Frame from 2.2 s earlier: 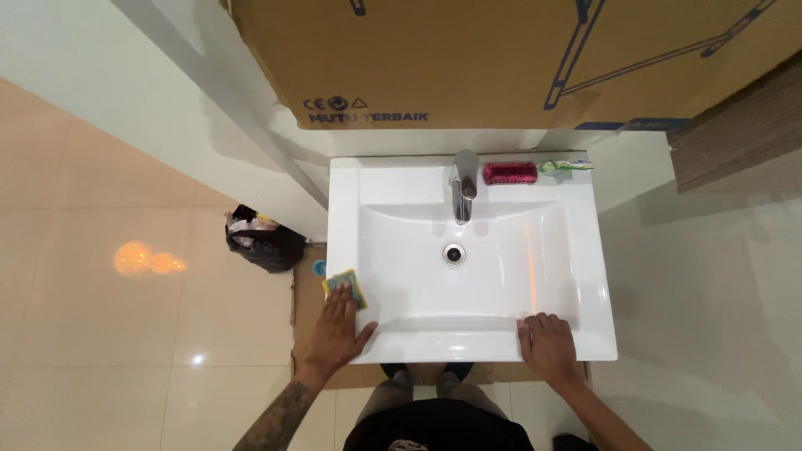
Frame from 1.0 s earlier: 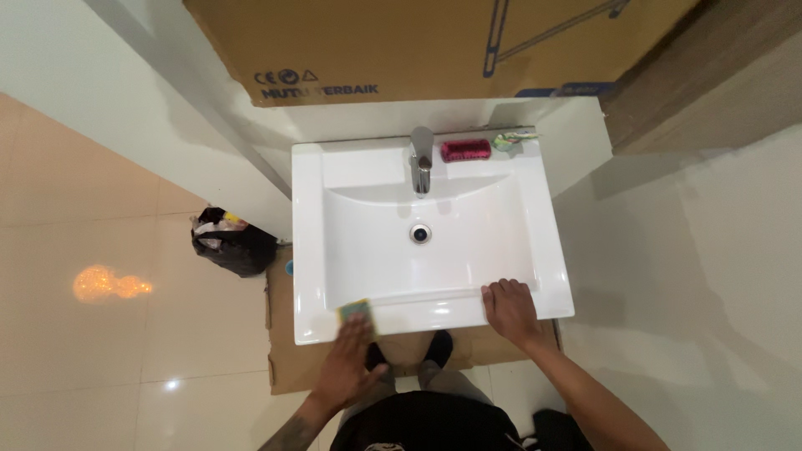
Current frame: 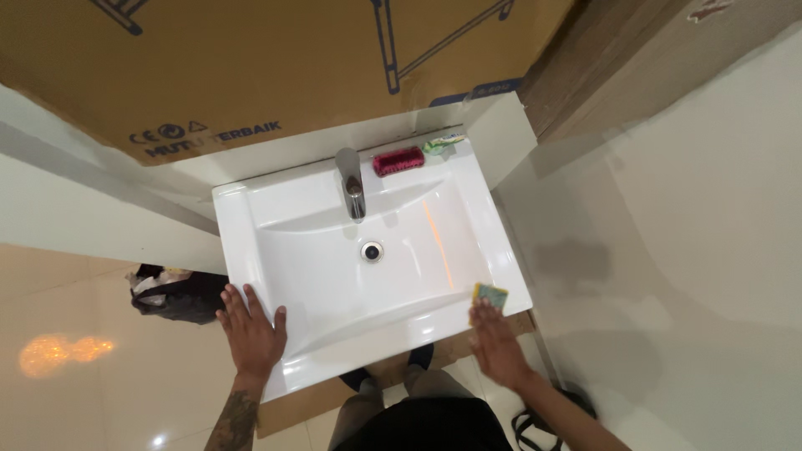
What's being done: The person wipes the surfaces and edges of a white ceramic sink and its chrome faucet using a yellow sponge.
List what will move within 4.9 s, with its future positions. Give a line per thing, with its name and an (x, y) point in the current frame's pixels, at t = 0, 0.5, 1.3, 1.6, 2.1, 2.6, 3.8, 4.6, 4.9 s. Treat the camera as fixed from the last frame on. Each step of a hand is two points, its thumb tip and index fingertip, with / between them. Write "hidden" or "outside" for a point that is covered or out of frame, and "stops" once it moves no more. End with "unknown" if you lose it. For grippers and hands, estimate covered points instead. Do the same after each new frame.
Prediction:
yellow and blue sponge: (489, 299) (478, 187) (503, 279) (497, 274) (333, 328) (435, 253) (434, 200) (407, 276) (395, 216)
left hand: (282, 309)/(244, 287) (282, 307)/(247, 285) (279, 312)/(251, 287) (280, 313)/(262, 283) stops
right hand: (473, 335)/(475, 306) (465, 214)/(473, 185) (490, 303)/(492, 282) (472, 292)/(481, 290) (328, 331)/(328, 334) (433, 264)/(429, 262) (432, 222)/(430, 205) (406, 294)/(404, 290) (398, 228)/(391, 221)

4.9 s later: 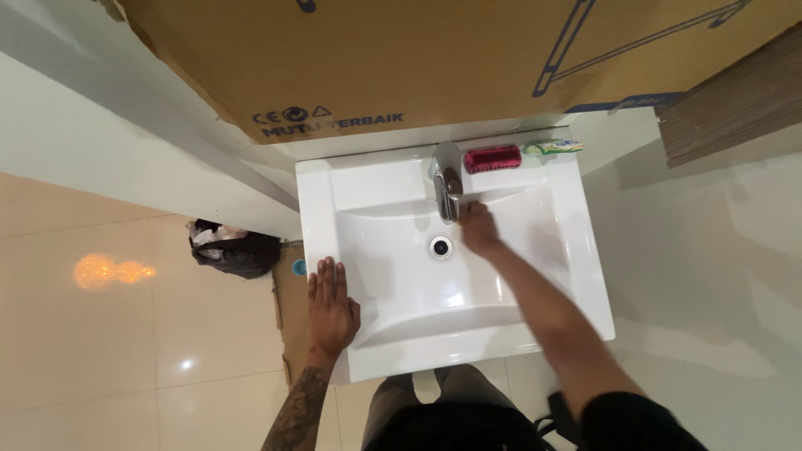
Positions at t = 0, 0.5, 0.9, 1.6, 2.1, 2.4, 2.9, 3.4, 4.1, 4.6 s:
yellow and blue sponge: (466, 208) (449, 296) (483, 226) (409, 227) (459, 290) (394, 245) (343, 193) (349, 187) (395, 175) (364, 197)
right hand: (467, 221)/(461, 212) (447, 301)/(449, 295) (484, 241)/(477, 229) (415, 240)/(405, 235) (461, 296)/(460, 296) (392, 241)/(400, 241) (337, 220)/(337, 191) (337, 221)/(343, 188) (376, 197)/(389, 175) (367, 226)/(359, 203)

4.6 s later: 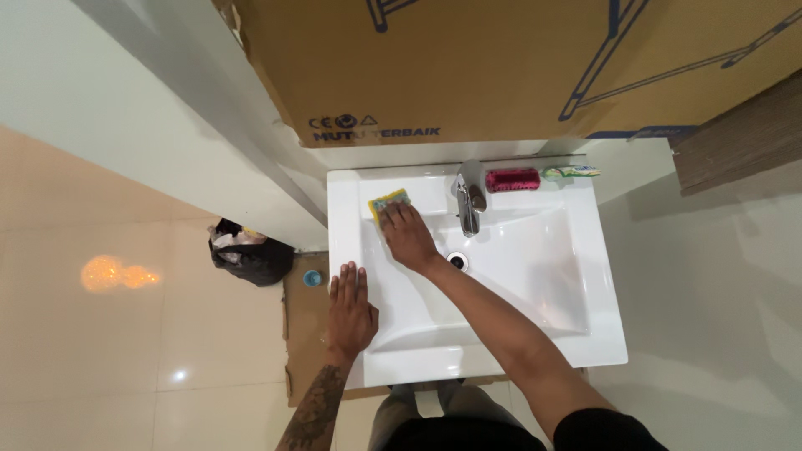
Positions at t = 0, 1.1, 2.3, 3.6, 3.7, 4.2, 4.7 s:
yellow and blue sponge: (390, 207) (462, 174) (486, 169) (466, 229) (457, 217) (466, 241) (467, 206)
left hand: (365, 303)/(358, 268) (366, 305)/(358, 270) (365, 304)/(359, 269) (367, 305)/(358, 270) (366, 308)/(359, 271) (365, 304)/(359, 269) (418, 251)/(425, 212)
right hand: (390, 234)/(384, 212) (472, 184)/(469, 179) (501, 166)/(495, 165) (474, 236)/(471, 224) (461, 217)/(460, 204) (470, 261)/(461, 251) (482, 210)/(475, 207)

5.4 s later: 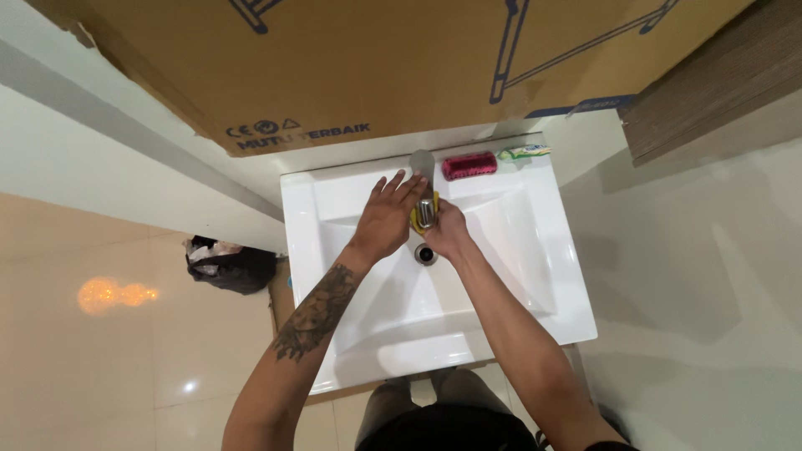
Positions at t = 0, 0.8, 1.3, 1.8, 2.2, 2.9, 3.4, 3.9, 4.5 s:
yellow and blue sponge: (424, 215) (427, 203) (450, 218) (412, 170) (457, 164) (441, 166) (429, 167) (445, 144) (462, 177)
left hand: (399, 215)/(422, 179) (317, 277)/(308, 247) stops
right hand: (437, 202)/(421, 196) (409, 226)/(415, 218) (454, 237)/(445, 218) (424, 168)/(416, 160) (465, 150)/(460, 147) (400, 220)/(407, 221) (433, 164)/(429, 154) (446, 155)/(442, 145) (476, 168)/(467, 163)

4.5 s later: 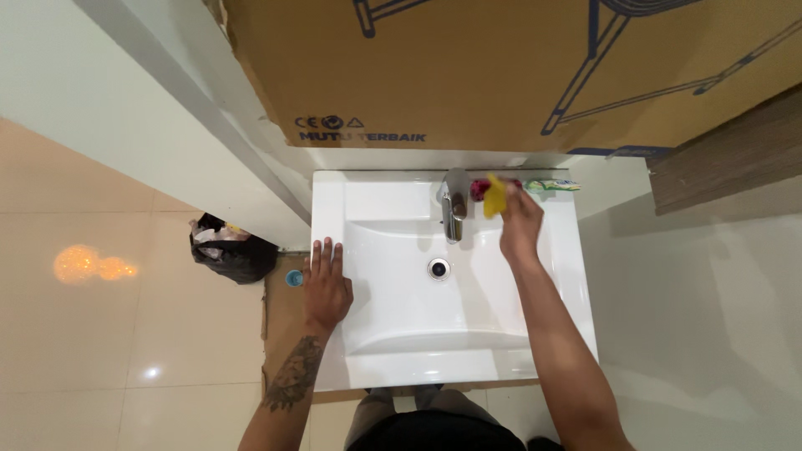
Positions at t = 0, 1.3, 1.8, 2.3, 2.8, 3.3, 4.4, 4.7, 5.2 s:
yellow and blue sponge: (494, 197) (448, 232) (446, 210) (442, 223) (448, 183) (507, 237) (559, 207) (567, 250) (583, 355)
left hand: (341, 277)/(337, 244) (341, 279)/(337, 246) (341, 278)/(338, 245) (341, 279)/(337, 247) (340, 277)/(337, 245) (342, 276)/(337, 243) (340, 274)/(337, 244) (335, 278)/(331, 247) (340, 332)/(337, 303)
right hand: (509, 191)/(500, 184) (469, 222)/(458, 215) (453, 218)/(451, 209) (446, 231)/(444, 218) (468, 187)/(462, 172) (525, 234)/(510, 225) (559, 221)/(560, 203) (563, 265)/(567, 247) (574, 371)/(582, 353)

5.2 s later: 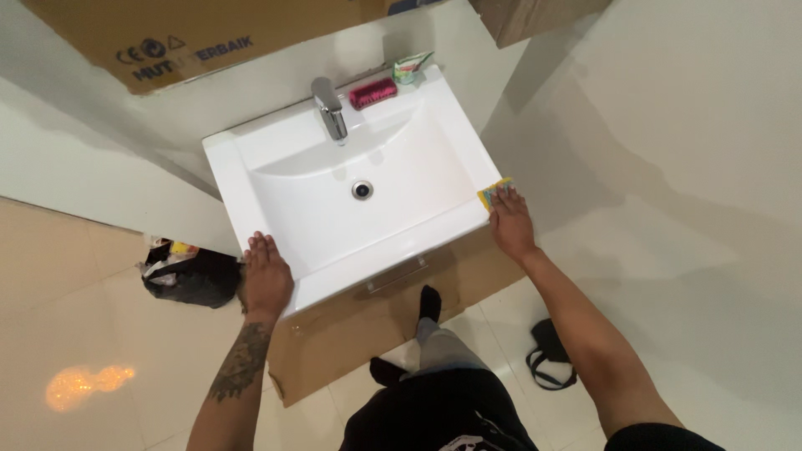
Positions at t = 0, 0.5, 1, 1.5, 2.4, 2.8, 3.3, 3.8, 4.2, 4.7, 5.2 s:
yellow and blue sponge: (496, 194) (403, 244) (372, 263) (483, 184) (408, 119) (351, 166) (333, 166) (404, 191) (288, 214) (386, 143) (363, 191)
left hand: (278, 262)/(264, 238) (288, 296)/(278, 271) (289, 297)/(279, 271) (286, 278)/(271, 257) (270, 249)/(252, 224) (265, 246)/(244, 220) stops
right hand: (494, 210)/(495, 194) (404, 263)/(401, 250) (382, 283)/(369, 268) (488, 199)/(485, 186) (408, 137)/(408, 132) (355, 179)/(342, 173) (344, 179)/(328, 173) (404, 200)/(408, 197) (287, 220)/(294, 218) (386, 155)/(383, 148) (362, 198)/(357, 194)

